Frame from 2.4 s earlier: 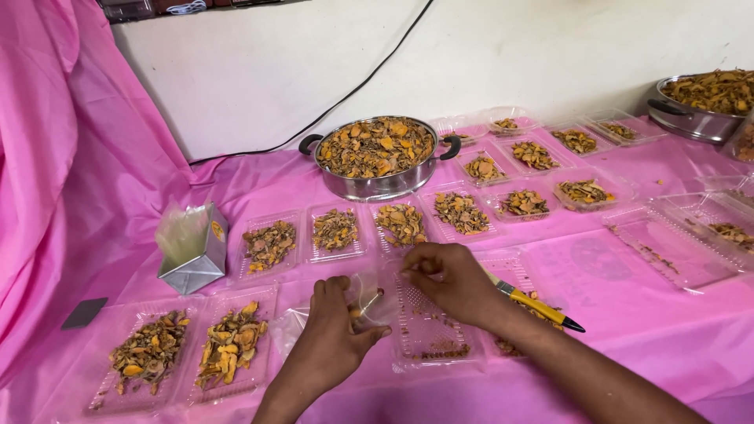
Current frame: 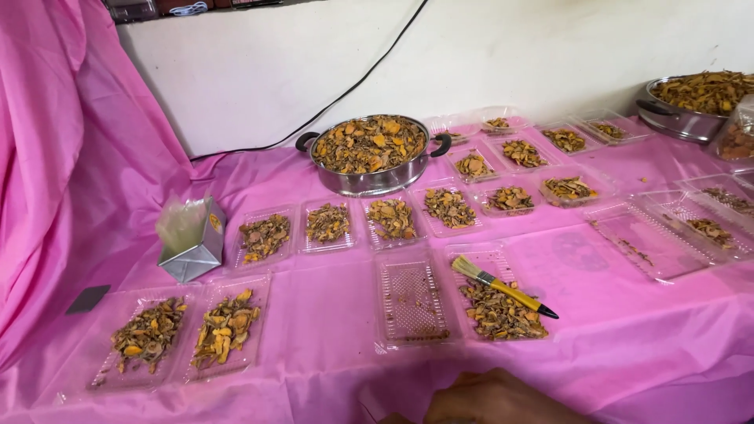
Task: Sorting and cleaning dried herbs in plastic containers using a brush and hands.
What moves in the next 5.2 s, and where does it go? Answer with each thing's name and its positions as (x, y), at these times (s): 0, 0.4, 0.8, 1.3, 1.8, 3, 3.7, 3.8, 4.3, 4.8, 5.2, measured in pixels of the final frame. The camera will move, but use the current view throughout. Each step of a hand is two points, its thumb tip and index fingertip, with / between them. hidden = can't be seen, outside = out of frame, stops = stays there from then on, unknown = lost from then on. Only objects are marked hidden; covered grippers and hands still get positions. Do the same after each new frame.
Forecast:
clear zip bag of dried herbs: hidden (423, 396) (398, 364) (382, 339) (376, 339) (371, 349) (373, 349) (373, 353) (363, 381) (703, 195) (646, 139)
right hand: outside (422, 407)/(423, 406) (404, 323)/(399, 328) (384, 294)/(379, 290) (375, 285)/(376, 294) (398, 300)/(399, 314) (394, 314)/(408, 314) (398, 319)/(419, 317) (399, 380)/(378, 370) (488, 307)/(470, 298) (612, 132)/(601, 143)

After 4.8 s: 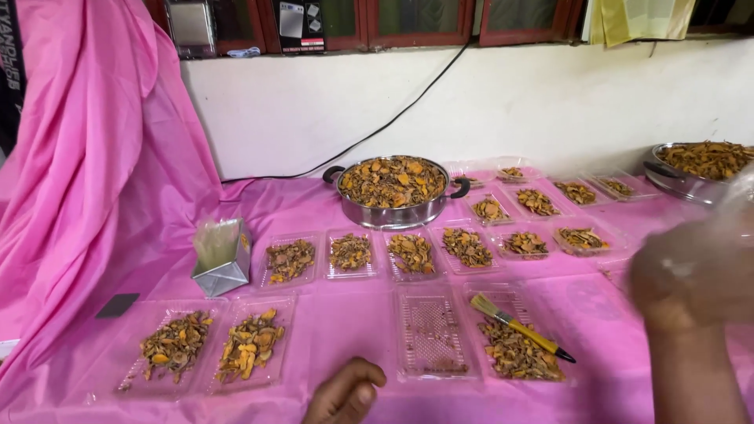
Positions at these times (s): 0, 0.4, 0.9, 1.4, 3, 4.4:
clear zip bag of dried herbs: (713, 250) (660, 198) (437, 318) (440, 339) (318, 189) (321, 197)
right hand: (512, 342)/(494, 333) (629, 189)/(619, 198) (466, 275)/(438, 280) (467, 290)/(453, 301) (317, 159)/(311, 167) unknown

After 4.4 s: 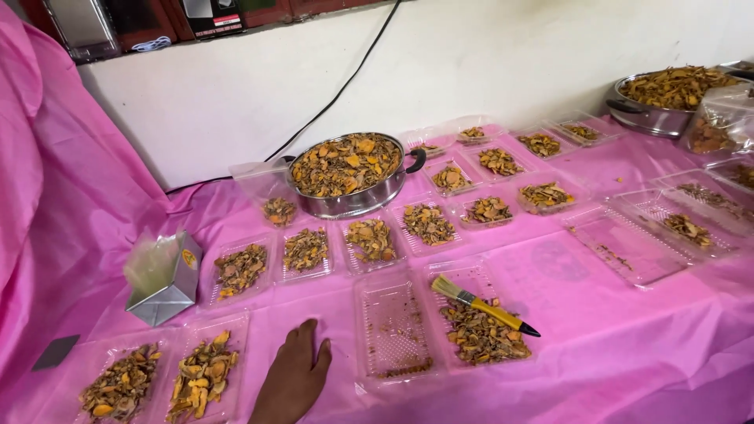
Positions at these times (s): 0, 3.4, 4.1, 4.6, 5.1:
yellow-handled brush: (484, 306) (484, 306) (484, 306) (438, 311) (407, 316)
open clear clamshell container with herbs in one half: (430, 320) (430, 320) (422, 321) (388, 334) (358, 341)
left hand: (327, 341)/(319, 322) (340, 323)/(343, 330) (356, 301)/(396, 269) (316, 328)/(358, 282) (303, 324)/(332, 284)

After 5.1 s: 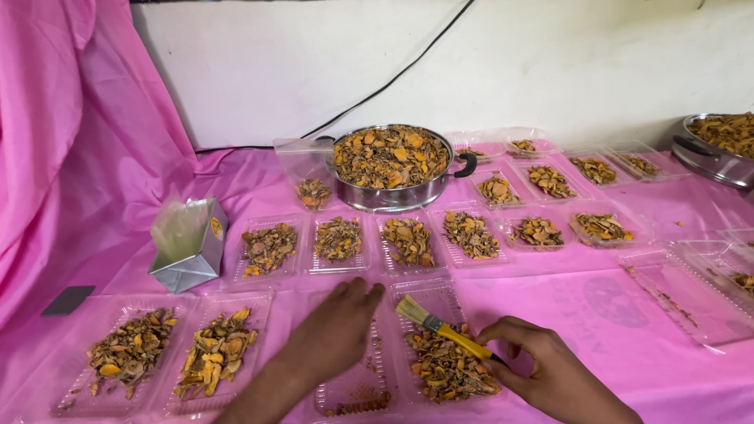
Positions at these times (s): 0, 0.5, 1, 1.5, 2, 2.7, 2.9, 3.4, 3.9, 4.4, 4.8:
yellow-handled brush: (451, 333) (446, 312) (475, 297) (461, 348) (462, 322) (445, 332) (428, 294) (468, 334) (464, 340) (451, 330) (478, 340)
open clear clamshell container with herbs in one half: (392, 349) (390, 334) stops
left hand: (349, 326)/(383, 288) (438, 396)/(413, 368) (433, 398)/(401, 350) (434, 395)/(403, 370) (433, 395)/(399, 362) (435, 397)/(403, 361) (433, 396)/(400, 358) (431, 395)/(400, 355) (430, 395)/(399, 355) (429, 392)/(400, 354) (429, 393)/(397, 362)
right hand: (484, 364)/(476, 346) (466, 330)/(464, 318) (509, 291)/(487, 288) (493, 329)/(472, 332) (490, 303)/(470, 308) (462, 308)/(446, 316) (441, 272)/(434, 280) (486, 307)/(469, 314) (484, 317)/(464, 324) (467, 305)/(451, 312) (498, 314)/(480, 322)

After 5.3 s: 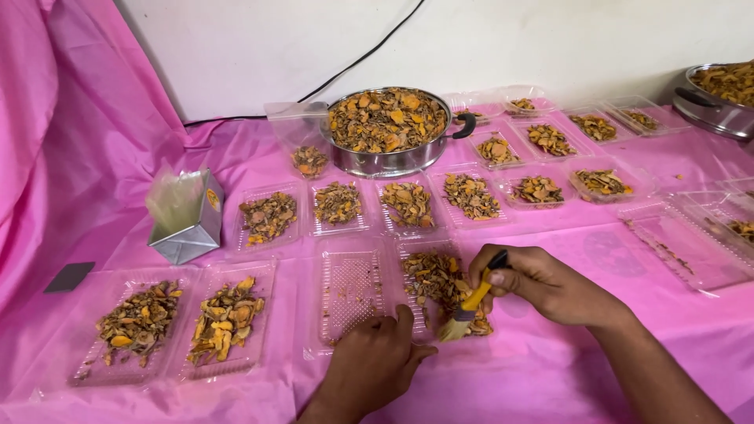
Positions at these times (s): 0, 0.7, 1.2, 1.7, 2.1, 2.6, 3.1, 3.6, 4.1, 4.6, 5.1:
yellow-handled brush: (474, 298) (456, 288) (492, 259) (459, 255) (469, 243) (491, 267) (478, 329) (461, 258) (463, 274) (441, 293) (432, 255)
right hand: (491, 276)/(472, 285) (468, 267)/(453, 276) (517, 248)/(499, 246) (470, 263)/(459, 256) (479, 248)/(468, 240) (502, 280)/(488, 269) (487, 360)/(474, 344) (466, 271)/(457, 260) (473, 286)/(459, 275) (447, 307)/(439, 297) (443, 260)/(426, 257)

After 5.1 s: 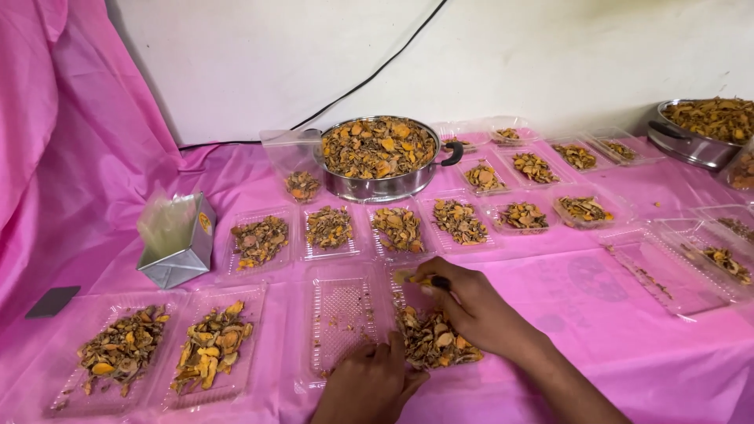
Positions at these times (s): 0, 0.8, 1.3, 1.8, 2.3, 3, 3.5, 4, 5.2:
yellow-handled brush: (422, 279) (448, 311) (433, 314) (475, 320) (467, 317) (376, 317) (363, 283) (341, 332) (366, 304)
left hand: (428, 374)/(393, 330) (430, 370)/(395, 332) (433, 366)/(394, 328) (433, 367)/(394, 332) (442, 393)/(408, 330) (326, 345)/(314, 326) (319, 350)/(312, 323) (316, 352)/(309, 328) (316, 339)/(307, 324)
right hand: (433, 285)/(416, 281) (458, 316)/(442, 319) (438, 322)/(429, 321) (487, 332)/(478, 322) (479, 331)/(469, 317) (379, 325)/(371, 320) (352, 286)/(356, 295) (329, 345)/(343, 345) (359, 308)/(366, 323)

